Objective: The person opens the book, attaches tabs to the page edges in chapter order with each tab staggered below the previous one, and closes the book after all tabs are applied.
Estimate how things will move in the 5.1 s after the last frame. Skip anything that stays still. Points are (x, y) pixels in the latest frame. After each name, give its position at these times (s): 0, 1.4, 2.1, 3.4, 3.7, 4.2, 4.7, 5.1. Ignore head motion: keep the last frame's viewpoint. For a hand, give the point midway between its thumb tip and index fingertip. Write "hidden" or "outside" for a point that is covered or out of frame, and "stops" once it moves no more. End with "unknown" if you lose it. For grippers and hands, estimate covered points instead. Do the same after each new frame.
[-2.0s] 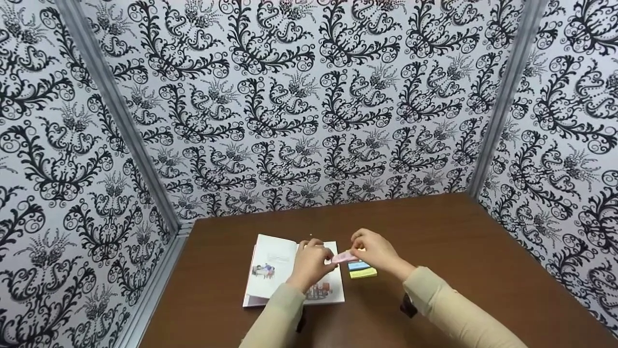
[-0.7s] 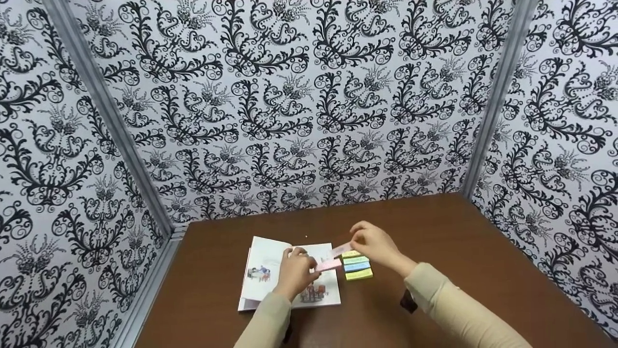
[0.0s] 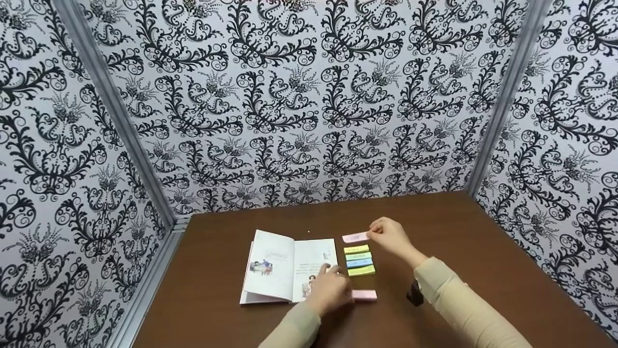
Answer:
single pink sticky tab: (355, 237) (342, 243) stops
left hand: (351, 299) (334, 254) (336, 254) (336, 255) (336, 257) (339, 256) (337, 258) (328, 266)
right hand: (371, 238) (352, 245) (350, 246) (350, 247) (342, 282) (336, 308) unknown

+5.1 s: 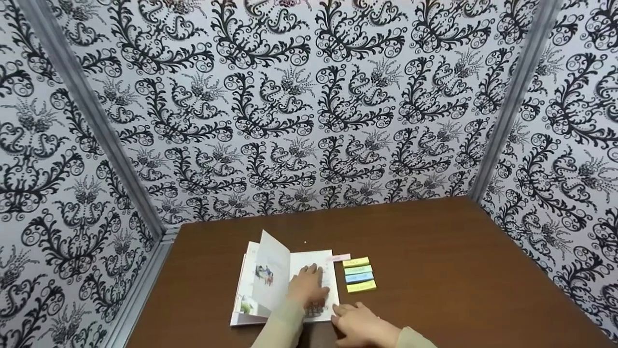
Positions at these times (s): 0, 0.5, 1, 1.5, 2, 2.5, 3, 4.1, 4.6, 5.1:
single pink sticky tab: (341, 257) (341, 257) (341, 257) (341, 257) (334, 244) (294, 225) (294, 225) (339, 259) (339, 259) (310, 231)
left hand: (326, 281) (322, 312) (320, 320) (314, 310) (298, 307) (280, 308) (280, 306) (310, 311) (315, 316) (297, 283)
right hand: (334, 336) (335, 338) (344, 325) (355, 321) (352, 327) (343, 332) (340, 332) (332, 333) (336, 336) (346, 332)

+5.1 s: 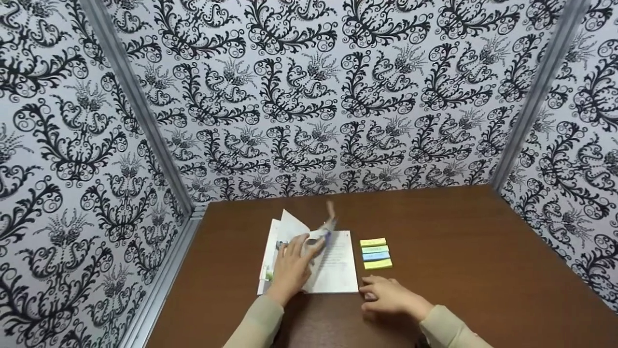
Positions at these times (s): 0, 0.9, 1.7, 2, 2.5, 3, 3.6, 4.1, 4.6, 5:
single pink sticky tab: (331, 210) (293, 217) (287, 219) (291, 219) (315, 216) (314, 217) (273, 221) (264, 241) (264, 241) (277, 217)
left hand: (318, 256) (319, 290) (320, 285) (322, 263) (330, 289) (334, 276) (295, 275) (287, 291) (293, 285) (306, 271)
right hand: (363, 302) (363, 304) (364, 304) (359, 305) (359, 304) (360, 302) (331, 302) (328, 300) (332, 295) (334, 295)

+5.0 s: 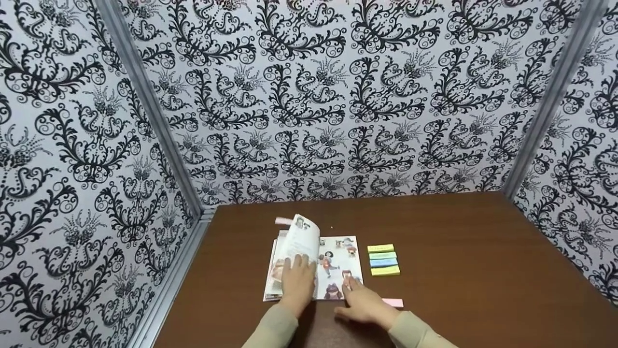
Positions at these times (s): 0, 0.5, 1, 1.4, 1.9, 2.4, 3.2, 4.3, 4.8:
single pink sticky tab: (284, 221) (269, 244) stops
right hand: (340, 301) (341, 303) (342, 303) (342, 303) (332, 305) (329, 302) (313, 288) (314, 266) (315, 265)

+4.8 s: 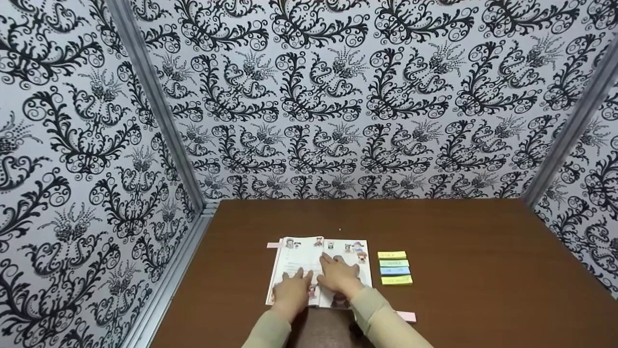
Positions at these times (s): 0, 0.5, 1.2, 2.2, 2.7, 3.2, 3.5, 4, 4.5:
left hand: (314, 284) (325, 276) (325, 278) (326, 280) (323, 279) (318, 274) (318, 273) (318, 273) (319, 278)
right hand: (322, 270) (323, 268) (326, 264) (325, 258) (325, 255) (323, 271) (325, 284) (319, 298) (319, 319)

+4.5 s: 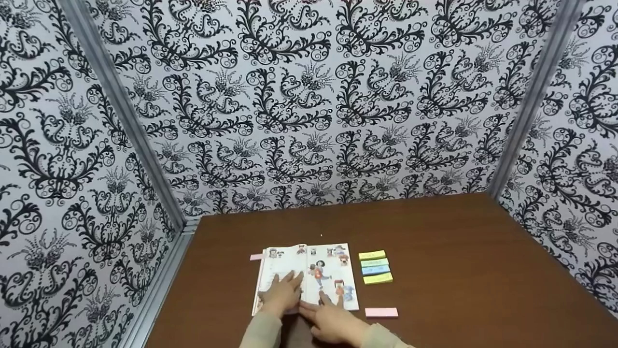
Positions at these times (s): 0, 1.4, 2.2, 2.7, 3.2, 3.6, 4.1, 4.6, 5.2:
yellow sticky tab pad: (372, 255) (372, 255) (371, 255) (371, 255) (371, 254) (373, 249) (366, 256) (359, 260) (360, 260)
right hand: (305, 324) (380, 252) (382, 256) (382, 256) (380, 256) (383, 253) (377, 259) (370, 263) (369, 264)

